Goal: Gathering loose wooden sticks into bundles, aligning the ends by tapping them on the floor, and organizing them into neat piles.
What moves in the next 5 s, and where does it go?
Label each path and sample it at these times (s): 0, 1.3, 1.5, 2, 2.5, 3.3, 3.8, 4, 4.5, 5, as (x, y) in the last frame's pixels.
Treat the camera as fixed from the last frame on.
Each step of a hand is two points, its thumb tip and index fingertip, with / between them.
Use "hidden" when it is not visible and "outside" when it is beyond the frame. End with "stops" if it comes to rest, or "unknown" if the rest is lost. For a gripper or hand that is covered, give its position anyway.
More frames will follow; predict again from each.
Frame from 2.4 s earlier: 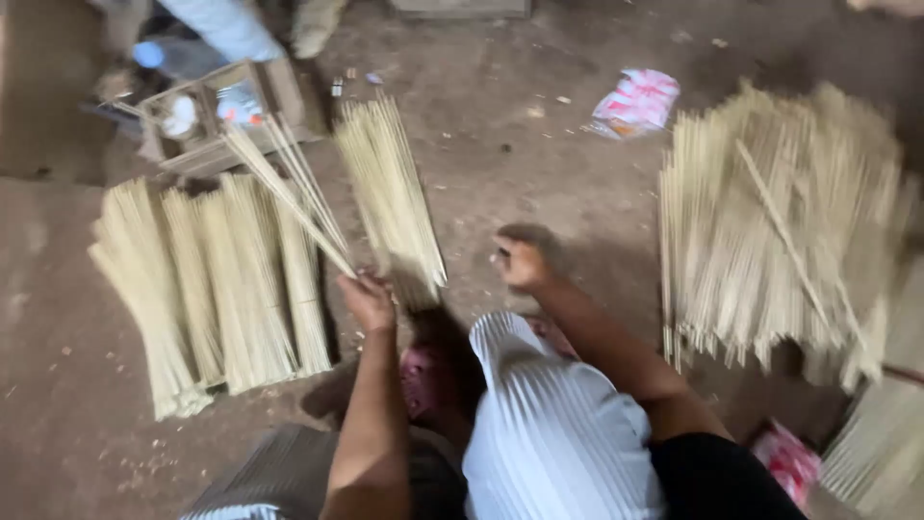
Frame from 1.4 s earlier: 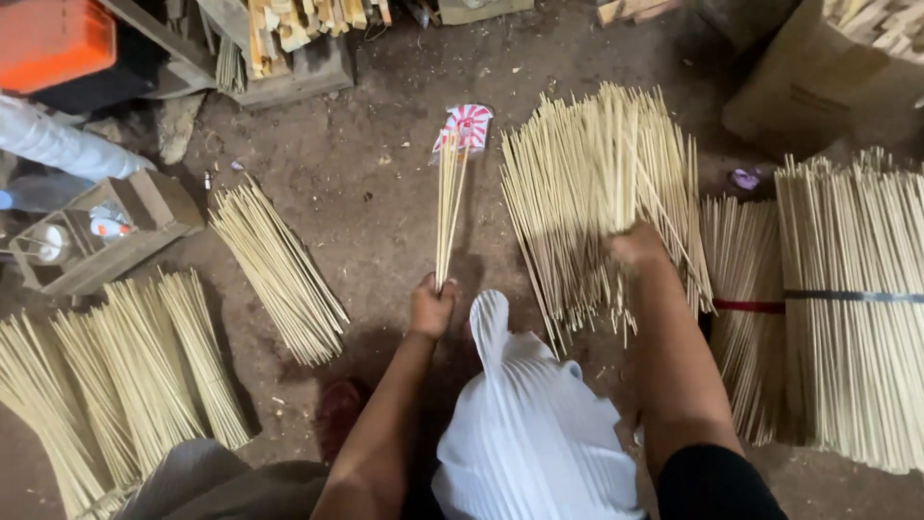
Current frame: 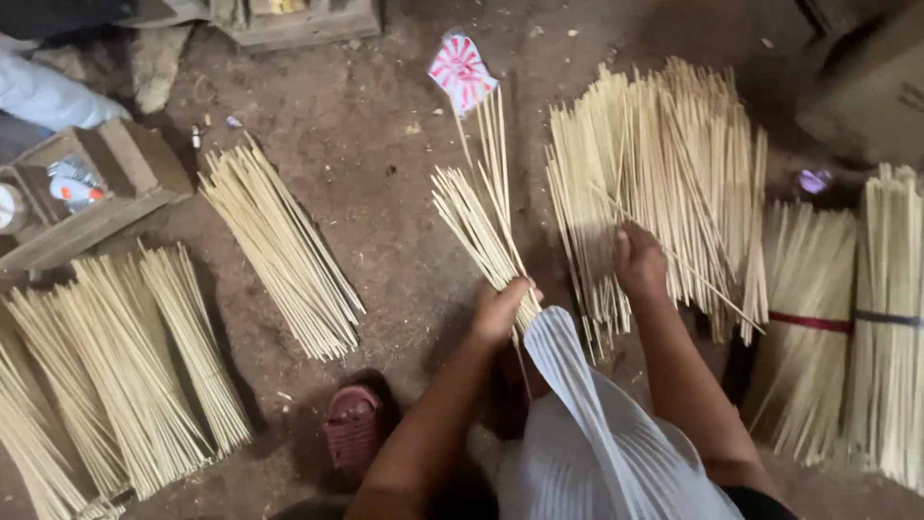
pink and white plastic bag: (462, 72) (438, 73) (450, 75) (454, 118) (448, 158) stops
bunch of wooden sticks: (488, 231) (402, 254) (401, 264) (376, 205) (447, 267) stops
bunch of wooden sticks: hidden hidden hidden hidden hidden (491, 256) (482, 269) (469, 263) (481, 262) (486, 259)
left hand: (531, 285)/(522, 281) (436, 235)/(426, 242) (431, 242)/(421, 243) (440, 243)/(431, 245) (484, 326)/(477, 314) (469, 340)/(460, 323) (466, 338)/(461, 328) (468, 338)/(462, 329) (478, 340)/(471, 326) (467, 340)/(460, 328)
right hand: (617, 231)/(621, 222) (437, 86)/(446, 34) (474, 98)/(473, 86) (494, 158)/(493, 142) (435, 379)/(450, 363) (481, 302)/(487, 302) (474, 315)/(487, 315) (461, 311)/(476, 310) (477, 306)/(490, 307) (483, 309)/(491, 306)

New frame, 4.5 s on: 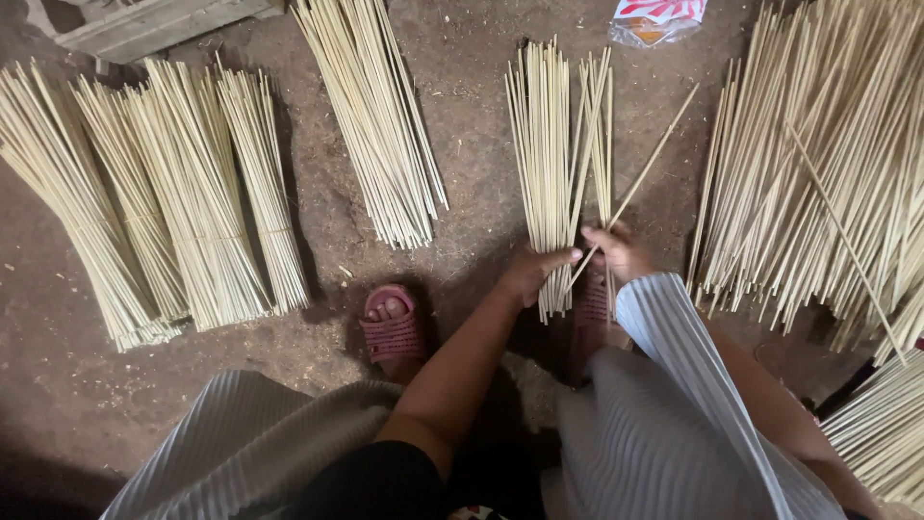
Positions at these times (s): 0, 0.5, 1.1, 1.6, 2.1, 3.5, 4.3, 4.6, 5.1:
left hand: (564, 263)/(555, 246) (553, 261)/(543, 244) (553, 255)/(538, 240) (549, 258)/(541, 248) (545, 255)/(538, 249) (543, 255)/(532, 244) (547, 258)/(535, 247) (540, 252)/(530, 243) (542, 254)/(526, 242)
right hand: (580, 226)/(590, 231) (586, 231)/(592, 230) (571, 231)/(576, 229) (567, 237)/(581, 241) (568, 235)/(579, 233) (581, 242)/(596, 232) (570, 239)/(586, 225) stops

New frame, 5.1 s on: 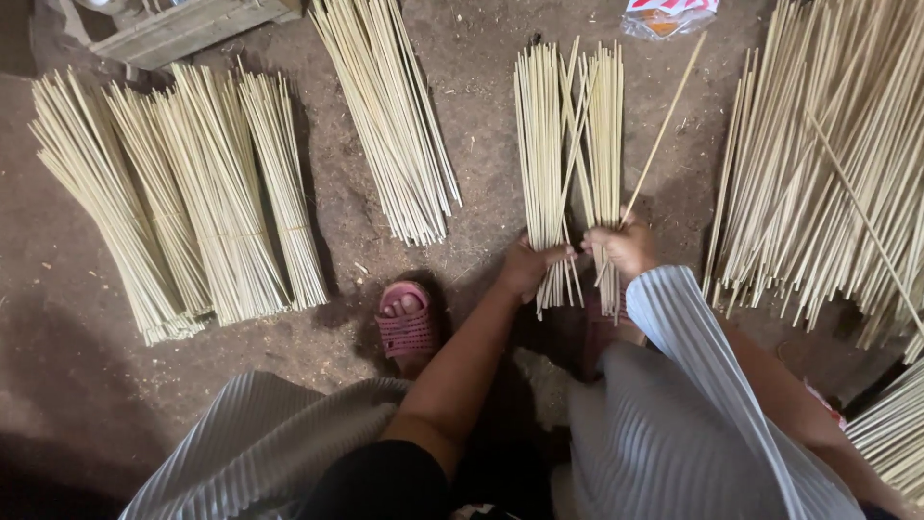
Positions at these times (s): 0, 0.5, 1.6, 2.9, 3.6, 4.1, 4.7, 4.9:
right hand: (583, 242)/(596, 225) (570, 242)/(588, 234) (586, 235)/(592, 230) (567, 245)/(582, 240) (568, 245)/(585, 231) (560, 243)/(575, 234) (567, 250)/(585, 229) (567, 253)/(586, 234)

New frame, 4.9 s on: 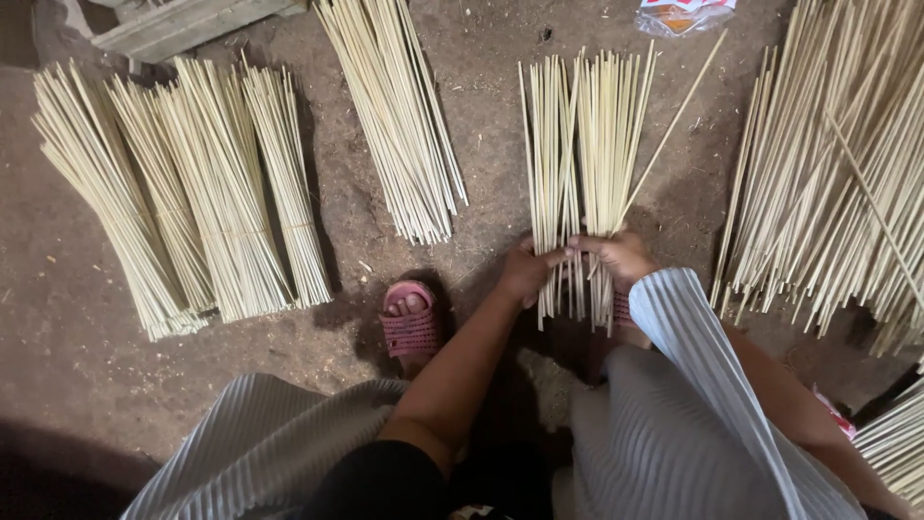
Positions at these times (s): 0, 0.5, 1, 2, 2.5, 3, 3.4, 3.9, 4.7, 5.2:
bunch of wooden sticks: (553, 182) (352, 127) (254, 195) (533, 93) (569, 157) (690, 94) (834, 102) (687, 217) (569, 159) (572, 173)
bunch of wooden sticks: (606, 182) (544, 85) (382, 96) hidden hidden hidden hidden hidden hidden hidden
left hand: (555, 250)/(541, 245) (366, 222)/(378, 254) (313, 271)/(318, 272) (481, 217)/(485, 211) (599, 229)/(595, 229) (785, 215)/(759, 157) (754, 172)/(752, 147) (631, 208)/(605, 147) (603, 250)/(588, 238) (576, 262)/(565, 248)
right hand: (572, 251)/(592, 232) (577, 199)/(591, 178) (400, 203)/(406, 122) (826, 210)/(841, 222) outside (708, 266)/(724, 252) (672, 255)/(724, 197) (611, 199)/(644, 166) (588, 239)/(598, 228) (600, 243)/(608, 233)

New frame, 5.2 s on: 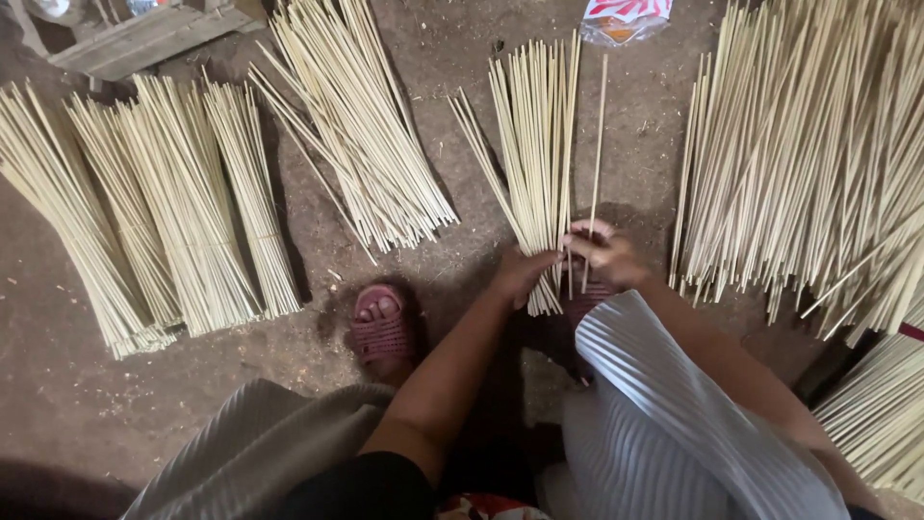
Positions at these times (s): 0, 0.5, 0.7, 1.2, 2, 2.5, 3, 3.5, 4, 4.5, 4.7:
bunch of wooden sticks: (596, 173) (578, 176) stops
right hand: (564, 242)/(572, 233) (564, 239)/(571, 233) (579, 268)/(566, 237) (557, 244)/(571, 229) (557, 247)/(570, 230) (568, 245)/(583, 230) (572, 243)/(586, 230) (573, 249)/(582, 230) (572, 243)/(581, 224) stops

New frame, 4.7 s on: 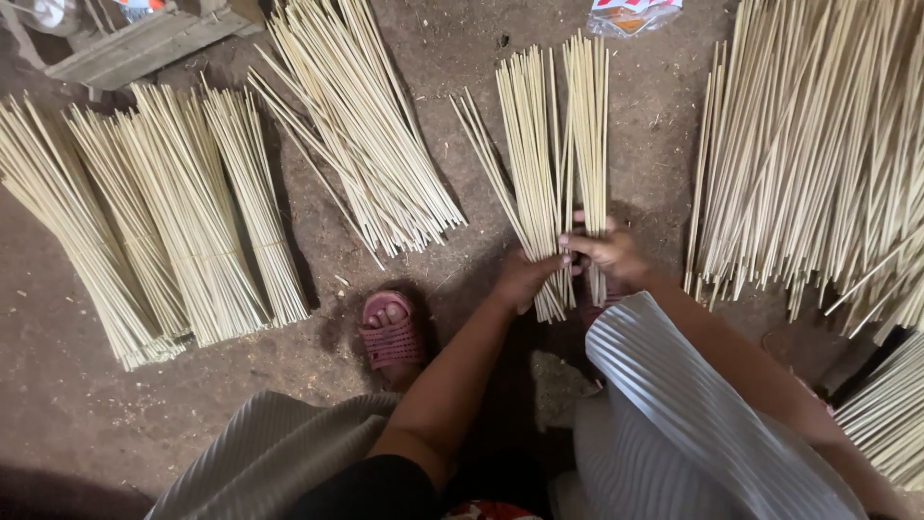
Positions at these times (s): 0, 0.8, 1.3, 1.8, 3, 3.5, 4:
bunch of wooden sticks: (536, 179) (537, 184) (551, 187) (553, 188) (550, 190) (573, 149) (749, 158)
bunch of wooden sticks: (592, 168) (612, 173) (613, 177) (613, 177) (609, 184) (785, 137) (884, 184)
left hand: (561, 257)/(552, 247) (546, 266)/(539, 258) (552, 266)/(545, 259) (553, 267)/(547, 260) (555, 268)/(548, 263) (593, 255)/(571, 242) (733, 229)/(698, 197)
right hand: (579, 242)/(594, 226) (591, 242)/(603, 235) (589, 247)/(602, 238) (587, 248)/(599, 239) (599, 271)/(598, 251) (680, 249)/(674, 251) (800, 200)/(795, 217)

